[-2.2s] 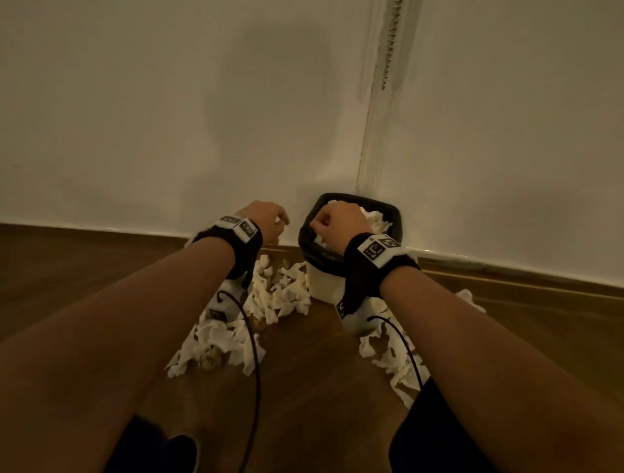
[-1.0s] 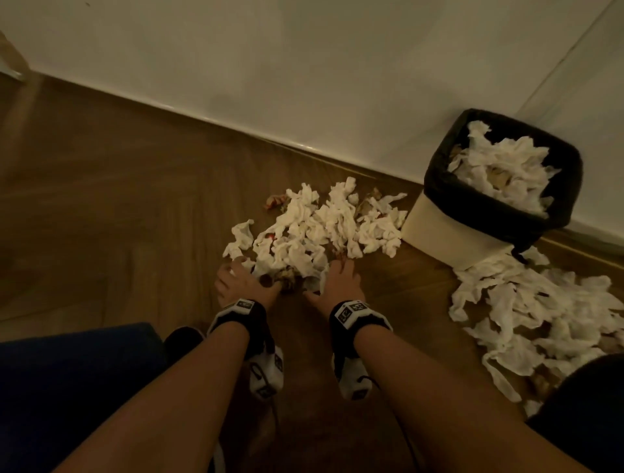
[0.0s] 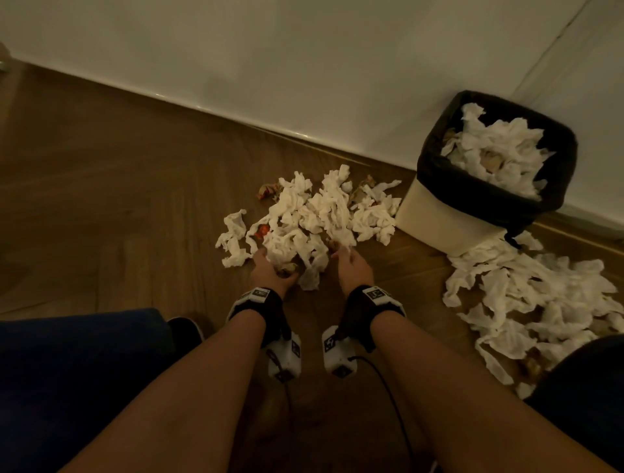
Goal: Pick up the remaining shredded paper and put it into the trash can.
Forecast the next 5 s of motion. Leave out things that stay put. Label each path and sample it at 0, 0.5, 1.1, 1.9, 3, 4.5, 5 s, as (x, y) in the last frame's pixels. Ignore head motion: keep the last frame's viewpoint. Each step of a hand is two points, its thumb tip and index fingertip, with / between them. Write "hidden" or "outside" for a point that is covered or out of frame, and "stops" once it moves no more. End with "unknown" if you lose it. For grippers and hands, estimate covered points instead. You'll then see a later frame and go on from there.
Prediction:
crumpled brown and white paper wad: (285, 265) (269, 260) (332, 182) (495, 132) hidden hidden hidden
white tissue scrap: (343, 240) (357, 262) (408, 185) (523, 156) hidden hidden hidden
small white tissue wad: (310, 277) (310, 277) hidden hidden hidden (307, 272) (315, 263)
left hand: (297, 273)/(269, 253) (280, 264)/(263, 256) (340, 187)/(344, 187) (490, 139)/(483, 128) (477, 173)/(473, 171) (265, 272)/(256, 249) (289, 275)/(290, 239)
right hand: (343, 249)/(336, 255) (354, 269)/(343, 253) (410, 187)/(395, 166) (553, 152)/(548, 138) (482, 174)/(482, 166) (300, 284)/(316, 244) (330, 266)/(321, 262)

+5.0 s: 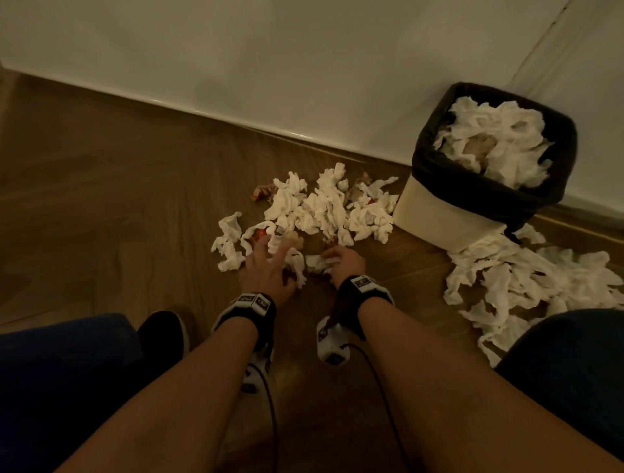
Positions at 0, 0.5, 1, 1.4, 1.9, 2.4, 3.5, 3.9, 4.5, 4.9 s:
bunch of white tissue strips: (293, 261) (288, 263) (289, 258) (295, 256) (326, 146) outside outside outside (487, 111) (497, 149)
small white tissue wad: (317, 263) (327, 260) (338, 256) (349, 252) (434, 152) outside outside outside (558, 156) hidden
crumpled brown paper ball: hidden (332, 245) (326, 261) stops
left hand: (291, 277)/(291, 241) (295, 275)/(294, 275) (283, 277)/(279, 267) (295, 251)/(299, 244) (334, 151)/(339, 134) outside unknown
right hand: (333, 266)/(323, 262) (346, 255)/(334, 261) (344, 267)/(328, 259) (341, 243)/(335, 244) (431, 161)/(427, 122) outside unknown

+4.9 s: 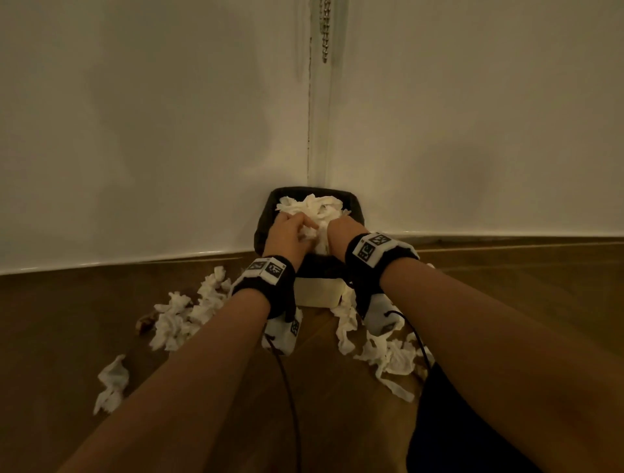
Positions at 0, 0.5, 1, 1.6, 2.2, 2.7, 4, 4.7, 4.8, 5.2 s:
left hand: (312, 234)/(314, 227) (315, 250)/(311, 245) (316, 252)/(311, 248) (194, 265)/(205, 249) (102, 389)/(102, 369) (143, 411)/(112, 373) (144, 350)/(161, 336) (267, 182)/(288, 161) (289, 154)/(312, 158) (328, 128)/(322, 178)
right hand: (330, 236)/(336, 228) (315, 271)/(318, 269) (320, 254)/(327, 246) (246, 238)/(255, 244) (215, 352)/(214, 339) (207, 387)/(213, 355) (210, 331)/(205, 334) (348, 146)/(337, 149) (362, 125)/(348, 156) (379, 118)/(363, 144)

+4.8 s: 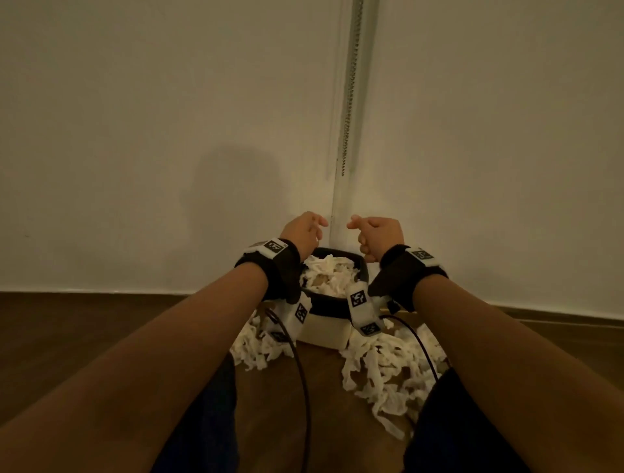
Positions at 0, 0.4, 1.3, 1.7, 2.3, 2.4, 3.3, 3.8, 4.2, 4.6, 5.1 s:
crumpled white tissue piece: hidden hidden hidden hidden hidden hidden hidden hidden (268, 338) (262, 355) (272, 351)
left hand: (313, 225)/(326, 227) (338, 211)/(332, 240) (325, 277)/(325, 272) (327, 288)/(324, 279) (323, 279)/(324, 278) (306, 262)/(305, 268) (200, 351)/(209, 344) (209, 389)/(210, 376) (208, 378)/(212, 375) (212, 382)/(220, 379) (218, 376)/(227, 369)
right hand: (355, 212)/(347, 228) (371, 207)/(359, 222) (339, 285)/(346, 281) (334, 288)/(341, 280) (330, 286)/(338, 271) (326, 275)/(332, 265) (243, 313)/(240, 305) (253, 326)/(251, 323) (251, 358)/(269, 333) (253, 376)/(260, 355) (271, 347)/(270, 345)

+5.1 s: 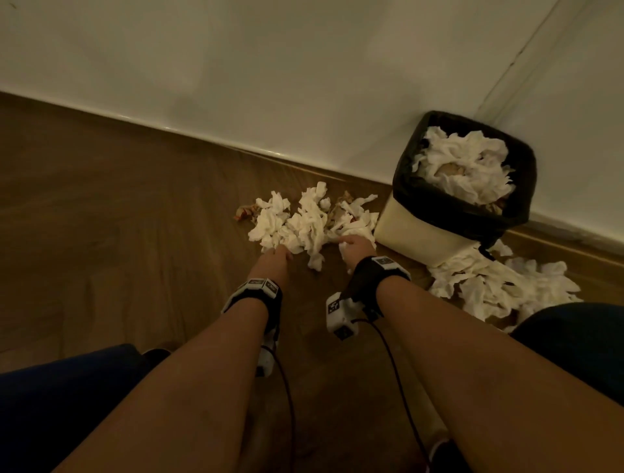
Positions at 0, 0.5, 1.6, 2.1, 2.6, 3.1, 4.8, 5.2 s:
crumpled white tissue piece: (344, 248) (391, 194) (528, 170) (518, 181) stops
clump of shredded white tissue: (307, 230) (307, 230) (307, 230) (307, 230) (314, 218) (314, 235) hidden (475, 91)
long white tissue shred: hidden hidden hidden hidden (351, 240) (367, 249) (457, 190) outside
left hand: (277, 264)/(288, 257) (333, 178)/(350, 159) (460, 154)/(479, 149) (340, 167)/(353, 156) (324, 251)/(328, 234) (313, 268)/(312, 260) unknown
right hand: (345, 245)/(342, 241) (387, 190)/(376, 174) (538, 175)/(539, 136) (388, 164)/(377, 168) (350, 241)/(345, 240) (352, 266)/(352, 261) (483, 183)/(479, 160) outside

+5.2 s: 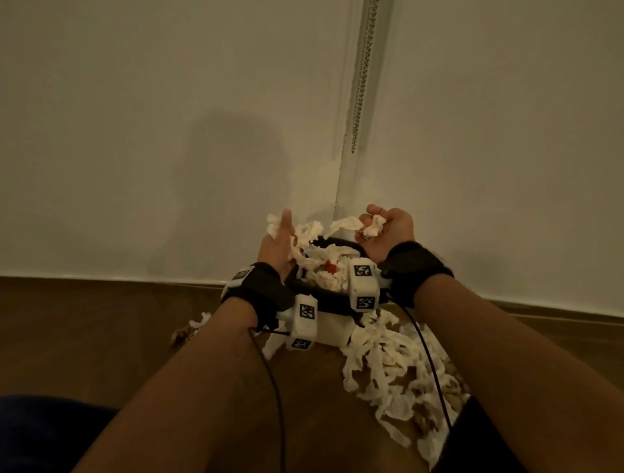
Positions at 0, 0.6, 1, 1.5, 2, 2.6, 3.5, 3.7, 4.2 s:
clump of shredded white tissue: (295, 232) (310, 250) (315, 253) hidden hidden hidden hidden hidden hidden
long white tissue shred: (359, 226) (326, 260) (330, 261) hidden hidden hidden hidden hidden hidden
left hand: (285, 209)/(300, 232) (306, 259)/(305, 259) (324, 273)/(317, 264) (324, 257)/(315, 250) (236, 286)/(240, 276) (247, 354)/(242, 331) (224, 354)/(229, 347) (232, 348)/(230, 354) (225, 352)/(223, 337)
right hand: (375, 218)/(369, 213) (319, 241)/(339, 238) (320, 251)/(334, 248) (334, 229)/(334, 240) (267, 253)/(265, 261) (272, 334)/(268, 324) (275, 360)/(265, 350) (274, 352)/(270, 352) (277, 353)/(278, 341)

